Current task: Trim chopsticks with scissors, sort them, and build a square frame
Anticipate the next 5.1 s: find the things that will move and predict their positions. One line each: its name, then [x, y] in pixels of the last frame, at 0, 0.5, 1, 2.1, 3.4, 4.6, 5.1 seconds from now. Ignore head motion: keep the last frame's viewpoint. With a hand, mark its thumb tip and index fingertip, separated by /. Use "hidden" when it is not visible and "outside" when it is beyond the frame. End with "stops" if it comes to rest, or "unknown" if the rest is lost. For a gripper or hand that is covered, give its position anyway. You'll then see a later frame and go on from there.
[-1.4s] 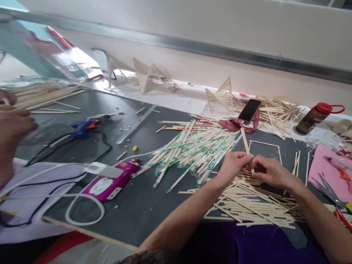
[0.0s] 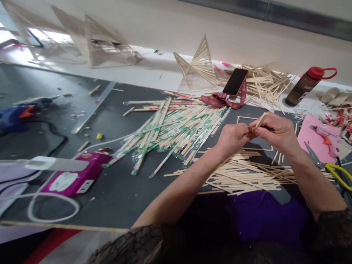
small bunch of bare wooden chopsticks: [257, 125] [249, 128] [250, 125] [208, 115] [221, 118] [221, 118] [229, 125]
bare wooden chopstick: hidden hidden hidden hidden hidden [272, 170] [265, 137]
left hand: [252, 134]/[251, 138] [246, 135]/[245, 139] [245, 135]/[244, 139] [223, 121]/[220, 124] [231, 127]/[231, 131] [233, 127]/[231, 131] [239, 133]/[237, 136]
right hand: [252, 128]/[248, 131] [247, 129]/[245, 135] [248, 128]/[248, 135] [237, 162]/[234, 164] [258, 181]/[257, 181] [275, 183]/[273, 188] [268, 165]/[271, 162]

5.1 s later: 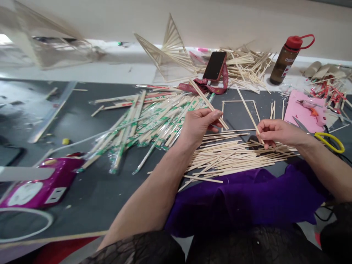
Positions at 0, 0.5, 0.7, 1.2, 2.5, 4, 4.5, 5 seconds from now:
small bunch of bare wooden chopsticks: [210, 105] [202, 101] [197, 99] [201, 100] [204, 102] [228, 110] [234, 94] [231, 105]
bare wooden chopstick: hidden hidden [260, 143] [269, 137] [279, 148] [241, 118] [240, 92] hidden
left hand: [222, 113]/[221, 117] [216, 110]/[215, 113] [214, 106]/[212, 111] [215, 111]/[215, 114] [219, 113]/[217, 115] [236, 124]/[236, 127] [243, 109]/[243, 111] [237, 114]/[235, 118]
right hand: [256, 140]/[260, 137] [256, 155]/[254, 159] [261, 151]/[259, 156] [259, 153]/[258, 154] [263, 142]/[259, 142] [242, 109]/[241, 108] [230, 80]/[234, 80] [229, 95]/[234, 101]

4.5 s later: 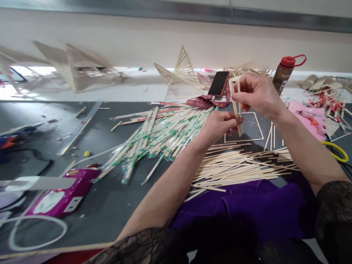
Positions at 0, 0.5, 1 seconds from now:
small bunch of bare wooden chopsticks: [235, 108] [233, 117] [233, 119]
left hand: [244, 121]/[244, 123] [239, 125]/[237, 128] [238, 128]/[237, 130]
right hand: [231, 97]/[234, 97] [231, 109]/[235, 114] [233, 115]/[235, 119]

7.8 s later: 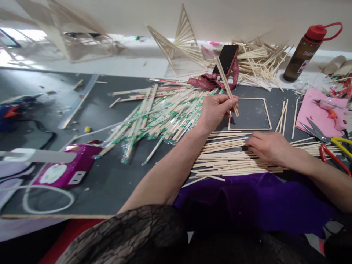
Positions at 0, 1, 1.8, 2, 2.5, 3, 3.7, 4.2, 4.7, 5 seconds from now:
small bunch of bare wooden chopsticks: [227, 87] [201, 82] [217, 100] [224, 108] [233, 118] [223, 112] [224, 112] [197, 94] [187, 89] [187, 89]
bare wooden chopstick: hidden [236, 131] [236, 127] [233, 123] [231, 117] [224, 107] [224, 108] [217, 139] [226, 147] [226, 147]
left hand: [238, 98]/[238, 103] [219, 100]/[222, 105] [229, 118]/[229, 123] [233, 126]/[233, 130] [240, 131]/[241, 134] [234, 122]/[231, 129] [232, 123]/[230, 129] [210, 103]/[211, 109] [202, 99]/[204, 103] [204, 100]/[205, 105]
right hand: [251, 147]/[250, 148] [252, 133]/[253, 137] [257, 121]/[257, 126] [249, 100]/[249, 101] [232, 95]/[229, 91] [228, 105]/[226, 100] [227, 112]/[229, 117] [227, 140]/[229, 143] [248, 129]/[247, 132] [247, 132]/[249, 134]

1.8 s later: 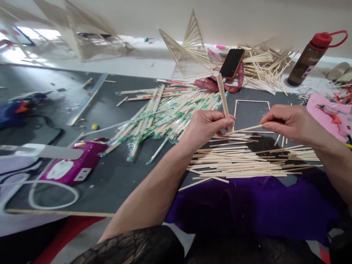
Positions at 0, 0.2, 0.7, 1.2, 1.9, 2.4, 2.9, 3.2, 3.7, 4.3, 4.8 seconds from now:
small bunch of bare wooden chopsticks: [224, 103] [230, 111] [238, 120] [228, 115] [229, 114] [203, 96] [195, 91] stops
bare wooden chopstick: [244, 130] [242, 126] [239, 120] [232, 110] [232, 111] [223, 141] [232, 149] stops
left hand: [234, 121]/[234, 125] [239, 129]/[238, 133] [245, 134]/[245, 137] [239, 124]/[236, 132] [237, 125]/[234, 132] [216, 105]/[217, 111] [209, 101]/[210, 105] stops
right hand: [262, 125]/[261, 130] [255, 103]/[255, 104] [239, 98]/[236, 94] [234, 107]/[232, 103] [233, 115]/[234, 119] [232, 142]/[233, 145] [252, 131]/[251, 135] [251, 135]/[252, 137] [254, 140]/[252, 144] [256, 136]/[255, 138] [253, 133]/[253, 137]

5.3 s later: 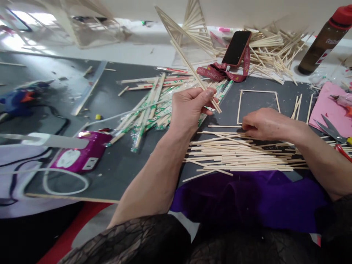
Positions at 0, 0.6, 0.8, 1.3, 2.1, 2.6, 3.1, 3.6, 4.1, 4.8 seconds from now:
small bunch of bare wooden chopsticks: [196, 76] [199, 78] [199, 79] [197, 78] [198, 79] [192, 76] [222, 96] [227, 100] stops
left hand: [214, 90]/[215, 96] [216, 92]/[217, 98] [215, 91]/[217, 97] [214, 90]/[215, 94] [215, 90]/[216, 97] [212, 86]/[212, 93] [237, 103]/[234, 109] [240, 108]/[239, 110] [239, 107]/[236, 111] [242, 110]/[238, 117]
right hand: [251, 131]/[250, 134] [251, 139]/[249, 142] [249, 142]/[248, 145] [247, 135]/[248, 136] [247, 142]/[243, 147] [256, 141]/[257, 144] [240, 121]/[241, 121] [240, 121]/[239, 124] [242, 129]/[240, 124] [243, 129]/[237, 127]

